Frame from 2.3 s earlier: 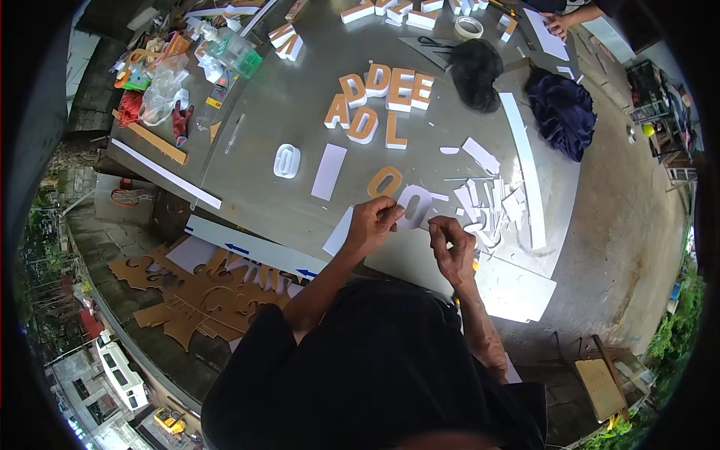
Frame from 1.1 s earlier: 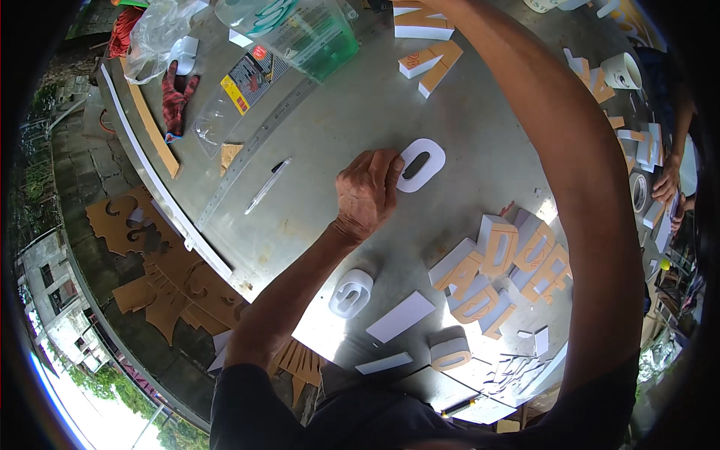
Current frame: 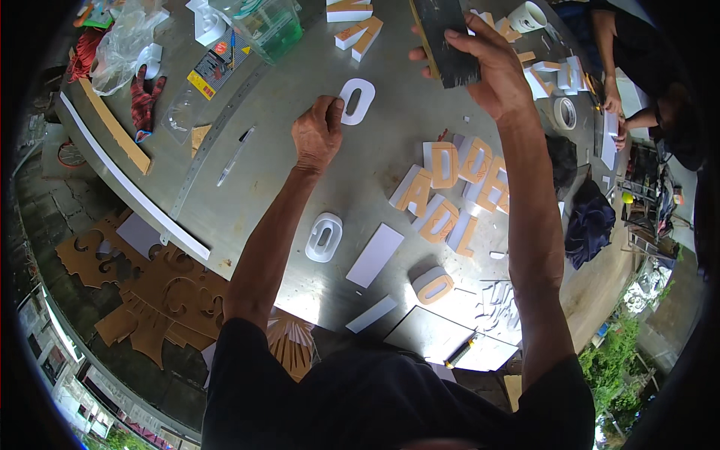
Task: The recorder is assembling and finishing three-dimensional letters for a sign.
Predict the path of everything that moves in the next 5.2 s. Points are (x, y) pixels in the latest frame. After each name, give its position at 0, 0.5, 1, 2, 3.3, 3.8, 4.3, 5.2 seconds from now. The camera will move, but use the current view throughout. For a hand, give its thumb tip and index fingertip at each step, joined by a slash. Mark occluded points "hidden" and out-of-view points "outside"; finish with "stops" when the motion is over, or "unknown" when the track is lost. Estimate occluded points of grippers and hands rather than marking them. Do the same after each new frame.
flat white letter O cutout: (354, 101) (472, 281) (480, 349) (480, 346) (478, 347) (479, 344) (469, 339) (460, 349)
dark sandpaper piece: (446, 40) (498, 299) (501, 341) (493, 366) (472, 370) (466, 369) (479, 379) (474, 368)
left hand: (339, 100)/(332, 103) (464, 283)/(473, 270) (496, 340)/(489, 335) (475, 350)/(486, 326) (467, 350)/(468, 350) (468, 346)/(478, 336) (456, 342)/(462, 332) (458, 343)/(464, 341)
right hand: (453, 27)/(431, 15) (505, 302)/(504, 286) (482, 354)/(520, 331) (500, 366)/(500, 351) (475, 368)/(463, 363) (472, 365)/(458, 363) (485, 378)/(472, 370) (484, 370)/(471, 353)

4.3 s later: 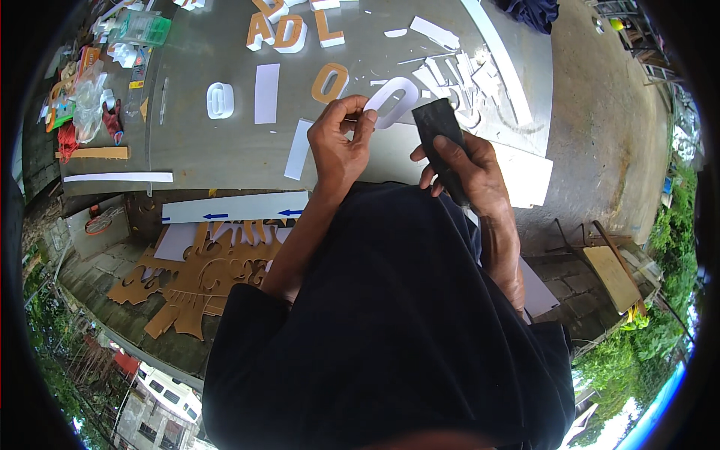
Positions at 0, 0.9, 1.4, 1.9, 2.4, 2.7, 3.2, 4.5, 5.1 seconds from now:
flat white letter O cutout: (390, 102) (388, 120) (387, 110) (383, 93) (402, 108) (395, 110) (404, 114) (401, 120) (408, 125)
dark sandpaper piece: (443, 148) (432, 141) (416, 141) (405, 142) (405, 141) (401, 151) (409, 154) (407, 148) (401, 144)
left hand: (371, 111)/(367, 95) (374, 110)/(384, 108) (366, 110)/(364, 93) (364, 103)/(359, 93) (379, 121)/(378, 107) (371, 120)/(371, 111) (381, 123)/(377, 115) (374, 123)/(372, 114) (380, 126)/(380, 120)
right hand: (440, 135)/(426, 143) (439, 130)/(416, 125) (419, 131)/(417, 128) (401, 124)/(406, 125) (402, 119)/(403, 124) (395, 130)/(398, 134) (406, 125)/(405, 131) (405, 130)/(396, 149) (399, 130)/(390, 148)

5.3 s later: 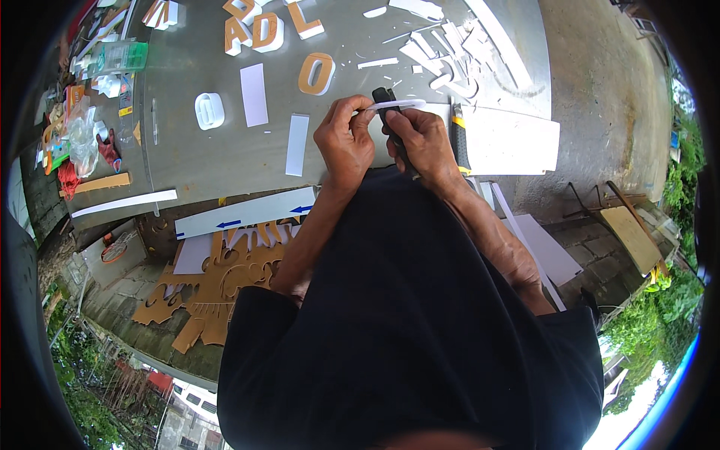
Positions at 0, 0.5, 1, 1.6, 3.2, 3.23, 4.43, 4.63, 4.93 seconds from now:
dark sandpaper piece: (395, 130) (393, 130) (398, 135) (408, 128) (403, 135) (400, 133) (416, 132) (423, 136) (422, 136)
left hand: (367, 107)/(365, 101) (363, 106)/(363, 99) (371, 108)/(371, 102) (371, 110)/(372, 106) (367, 111)/(367, 104) (367, 112)/(367, 105) (379, 115)/(379, 109) (379, 117)/(378, 108) (377, 115)/(374, 102)
right hand: (390, 112)/(384, 132) (389, 110)/(380, 130) (391, 118)/(386, 140) (405, 115)/(395, 130) (397, 114)/(389, 129) (394, 115)/(386, 130) (410, 118)/(400, 123) (417, 117)/(403, 125) (414, 114)/(398, 124)

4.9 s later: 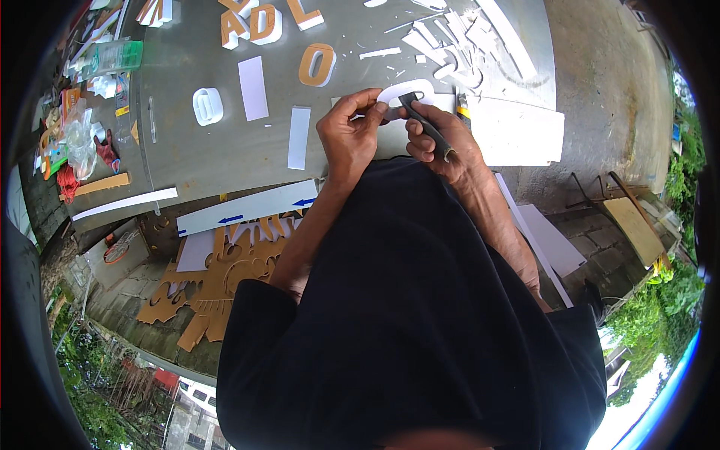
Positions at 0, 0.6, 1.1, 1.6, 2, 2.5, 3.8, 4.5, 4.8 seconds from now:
flat white letter O cutout: (405, 98) (417, 108) (387, 110) (377, 85) (378, 89) (395, 97) (401, 111) (409, 114) (418, 136)
dark sandpaper piece: (428, 127) (412, 121) (433, 120) (436, 93) (413, 124) (388, 101) (394, 114) (398, 117) (403, 133)
left hand: (380, 106)/(377, 93) (386, 111)/(390, 101) (369, 90)/(376, 82) (363, 84)/(369, 82) (355, 77)/(367, 67) (373, 74)/(389, 66) (386, 77)/(403, 81) (395, 78)/(414, 87) (406, 92)/(422, 99)
right hand: (418, 104)/(402, 115) (408, 119)/(415, 127) (430, 105)/(420, 115) (431, 80)/(416, 91) (401, 95)/(402, 120) (393, 113)/(391, 114) (397, 133)/(392, 126) (396, 133)/(397, 120) (405, 144)/(401, 150)

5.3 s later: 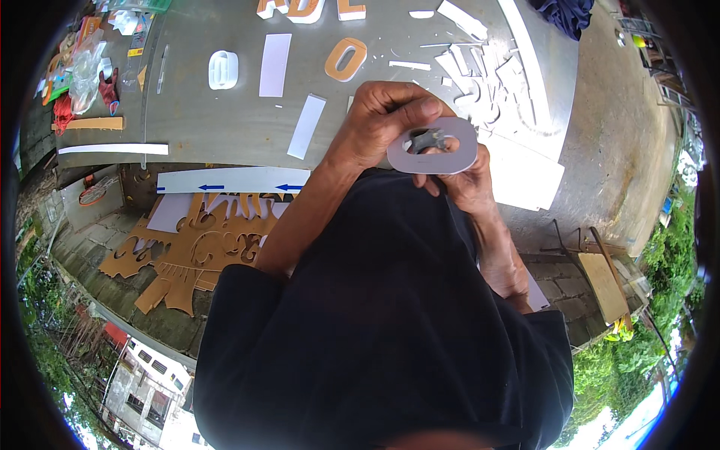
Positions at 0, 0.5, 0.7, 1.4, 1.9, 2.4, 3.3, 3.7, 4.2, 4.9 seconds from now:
flat white letter O cutout: (432, 145) (429, 136) (429, 130) (436, 134) (442, 131) (439, 153) (425, 158) (433, 132) (435, 117) (429, 122)
dark sandpaper piece: (425, 142) (426, 133) (417, 127) (423, 138) (443, 127) (425, 147) (411, 155) (423, 125) (421, 109) (416, 118)
left hand: (433, 108)/(444, 117) (428, 98)/(438, 108) (422, 89)/(439, 104) (429, 97)/(444, 107) (437, 97)/(449, 105) (438, 114)/(448, 122) (433, 118)/(437, 126) (402, 84)/(435, 107) (344, 47)/(453, 70) (345, 38)/(447, 77)
right hand: (424, 158)/(415, 162) (415, 143)/(413, 139) (408, 142)/(408, 135) (415, 142)/(420, 137) (431, 133)/(421, 135) (424, 150)/(412, 146) (410, 162)/(407, 161) (419, 138)/(426, 129) (421, 135)/(423, 108) (426, 133)/(423, 117)

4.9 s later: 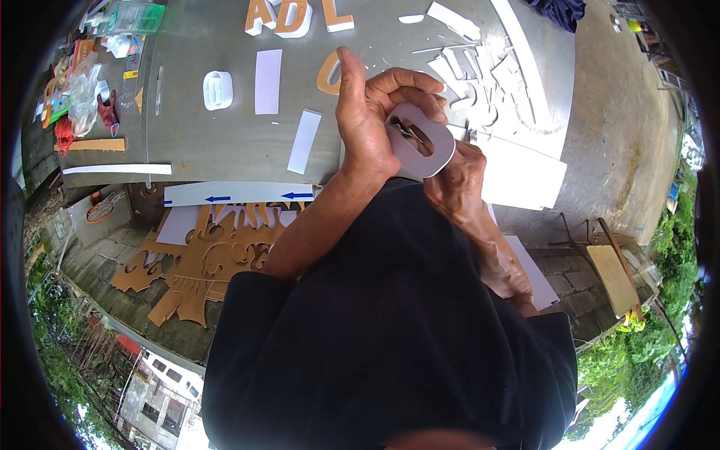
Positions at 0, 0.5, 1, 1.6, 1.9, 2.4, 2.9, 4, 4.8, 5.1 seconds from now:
flat white letter O cutout: (420, 139) (423, 149) (418, 143) (419, 142) (415, 142) (427, 168) (421, 159) (424, 159) (419, 150) (408, 145)
dark sandpaper piece: (408, 133) (413, 135) (404, 135) (407, 135) (403, 136) (418, 159) (409, 147) (414, 145) (421, 151) (407, 144)
left hand: (329, 59)/(436, 90) (327, 70)/(426, 100) (342, 70)/(425, 98) (358, 69)/(424, 96) (358, 73)/(419, 100) (368, 77)/(438, 124) (369, 78)/(432, 120) (371, 77)/(433, 119) (363, 76)/(418, 108) (351, 75)/(409, 103)
right hand: (420, 147)/(415, 132) (418, 152)/(413, 147) (427, 159)/(416, 133) (426, 156)/(421, 139) (425, 160)/(413, 145) (431, 175)/(426, 164) (426, 163)/(416, 154) (421, 162)/(420, 160) (427, 161)/(422, 158) (418, 156)/(410, 154)

